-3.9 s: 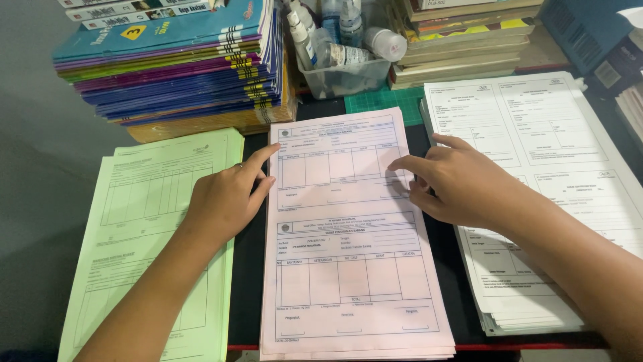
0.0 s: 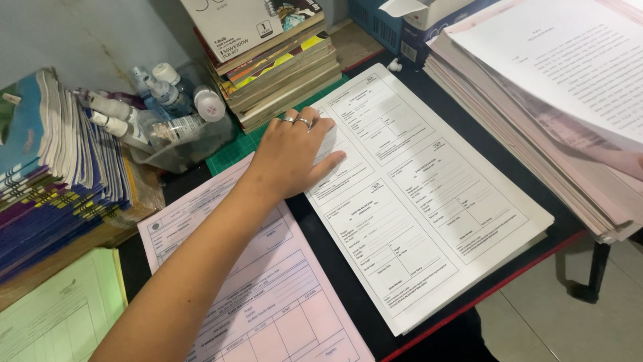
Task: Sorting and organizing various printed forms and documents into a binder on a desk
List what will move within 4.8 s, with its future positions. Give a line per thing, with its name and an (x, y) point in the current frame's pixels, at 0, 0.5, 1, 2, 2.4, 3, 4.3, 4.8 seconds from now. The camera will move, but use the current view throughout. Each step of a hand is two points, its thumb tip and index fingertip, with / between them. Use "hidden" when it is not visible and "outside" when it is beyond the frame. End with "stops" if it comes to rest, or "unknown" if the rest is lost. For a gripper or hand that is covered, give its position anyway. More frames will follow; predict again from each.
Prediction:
white sheet with typed paragraphs: hidden hidden (518, 125) (394, 176) (399, 171) (391, 175) (398, 174) (398, 174)
left hand: (340, 154)/(328, 125) (335, 155)/(328, 115) (308, 182)/(266, 101) (312, 205)/(274, 108) (313, 195)/(270, 106) (313, 195)/(268, 107) (312, 191)/(276, 117) (312, 193)/(281, 117)

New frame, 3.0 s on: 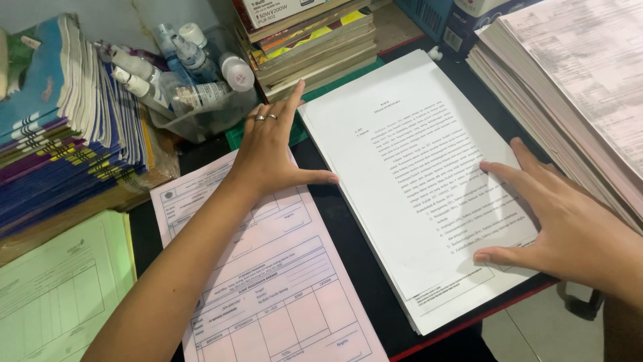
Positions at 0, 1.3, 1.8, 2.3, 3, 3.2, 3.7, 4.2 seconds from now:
white sheet with typed paragraphs: (422, 171) (398, 174) stops
pink form with black ink smudges: (591, 72) (591, 72) (591, 72) (612, 91) (441, 157) (434, 159) (439, 162) (412, 161)
left hand: (337, 183)/(301, 83) (336, 179)/(307, 96) (337, 181)/(313, 96) (340, 181)/(318, 92) (337, 181)/(304, 87) (337, 180)/(305, 86) (335, 182)/(311, 88) (356, 127)/(335, 100)
right hand: (478, 261)/(483, 164) (506, 293)/(502, 170) (618, 246)/(599, 196) (623, 218)/(618, 200) (397, 257)/(397, 250) (398, 265)/(396, 257) (409, 266)/(411, 258) (424, 248)/(424, 228)

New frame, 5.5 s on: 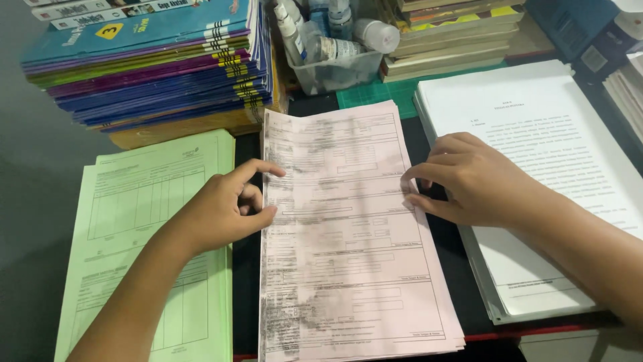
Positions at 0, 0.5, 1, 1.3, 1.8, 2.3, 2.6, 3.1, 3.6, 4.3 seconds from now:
left hand: (270, 215)/(281, 180) (268, 221)/(279, 188) (265, 215)/(275, 186) (263, 209)/(284, 182) (266, 208)/(285, 179) (264, 208)/(284, 178) (260, 206)/(276, 176) (254, 185)/(254, 148) (263, 190)/(259, 144) (264, 190)/(259, 144)
right hand: (408, 201)/(406, 180) (403, 197)/(405, 177) (403, 197)/(405, 176) (405, 194)/(398, 174) (405, 191)/(392, 170) (404, 195)/(394, 171) (402, 197)/(395, 174) (400, 190)/(393, 156) (400, 197)/(389, 157) (402, 189)/(394, 153)

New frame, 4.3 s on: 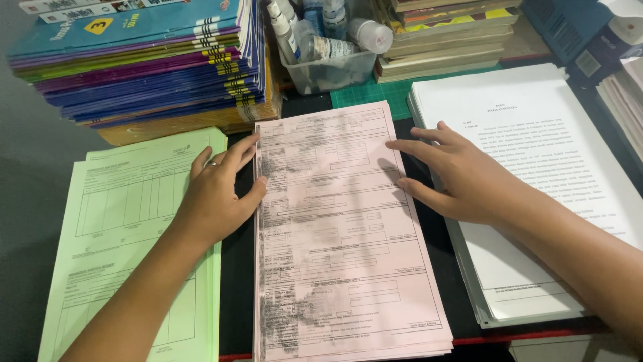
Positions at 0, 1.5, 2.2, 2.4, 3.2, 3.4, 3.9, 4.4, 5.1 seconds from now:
right hand: (400, 181)/(393, 146) (401, 182)/(394, 153) (402, 183)/(396, 151) (401, 183)/(394, 150) (403, 187)/(396, 154) (399, 193)/(393, 158) (402, 194)/(395, 160) (400, 195)/(394, 163) (408, 195)/(391, 165)

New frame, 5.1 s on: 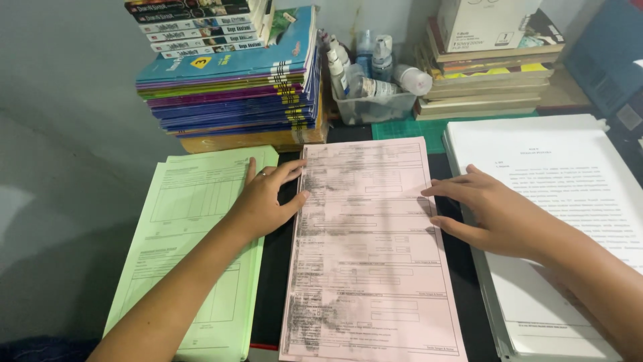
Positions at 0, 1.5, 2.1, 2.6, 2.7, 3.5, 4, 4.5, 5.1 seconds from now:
left hand: (308, 195)/(307, 163) (305, 195)/(308, 170) (304, 194)/(308, 171) (304, 195)/(307, 172) (304, 194)/(308, 172) (295, 202)/(314, 196) (295, 200)/(311, 194) (293, 201)/(310, 197) (333, 231)/(312, 197)
right hand: (436, 223)/(422, 195) (450, 223)/(432, 194) (451, 224)/(433, 195) (451, 226)/(431, 201) (451, 227)/(431, 200) (431, 237)/(423, 216) (435, 237)/(425, 223) (435, 238)/(426, 223) (492, 283)/(475, 235)

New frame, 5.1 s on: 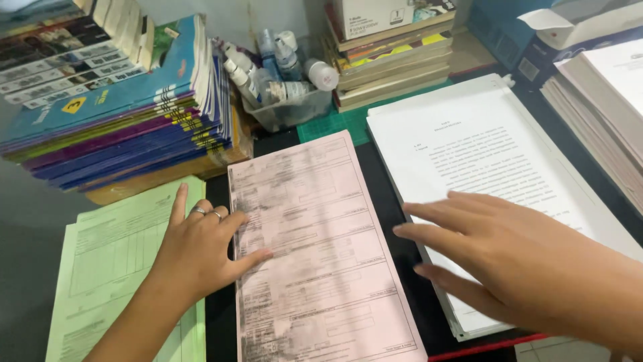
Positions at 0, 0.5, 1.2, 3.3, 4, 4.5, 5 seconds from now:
white letterhead sheet with table and signature: (621, 72) (621, 72) (621, 72) outside (561, 141) (554, 150) (506, 175)
left hand: (272, 256)/(244, 223) (411, 188)/(410, 94) (384, 191)/(416, 83) (411, 191)/(424, 81) (410, 165)/(404, 87) (408, 164)/(405, 89) (402, 171)/(404, 91)
right hand: (423, 278)/(399, 233) (566, 327)/(582, 221) (574, 293)/(618, 182) outside (487, 242)/(495, 237) (470, 309)/(480, 251) (551, 314)/(573, 182)

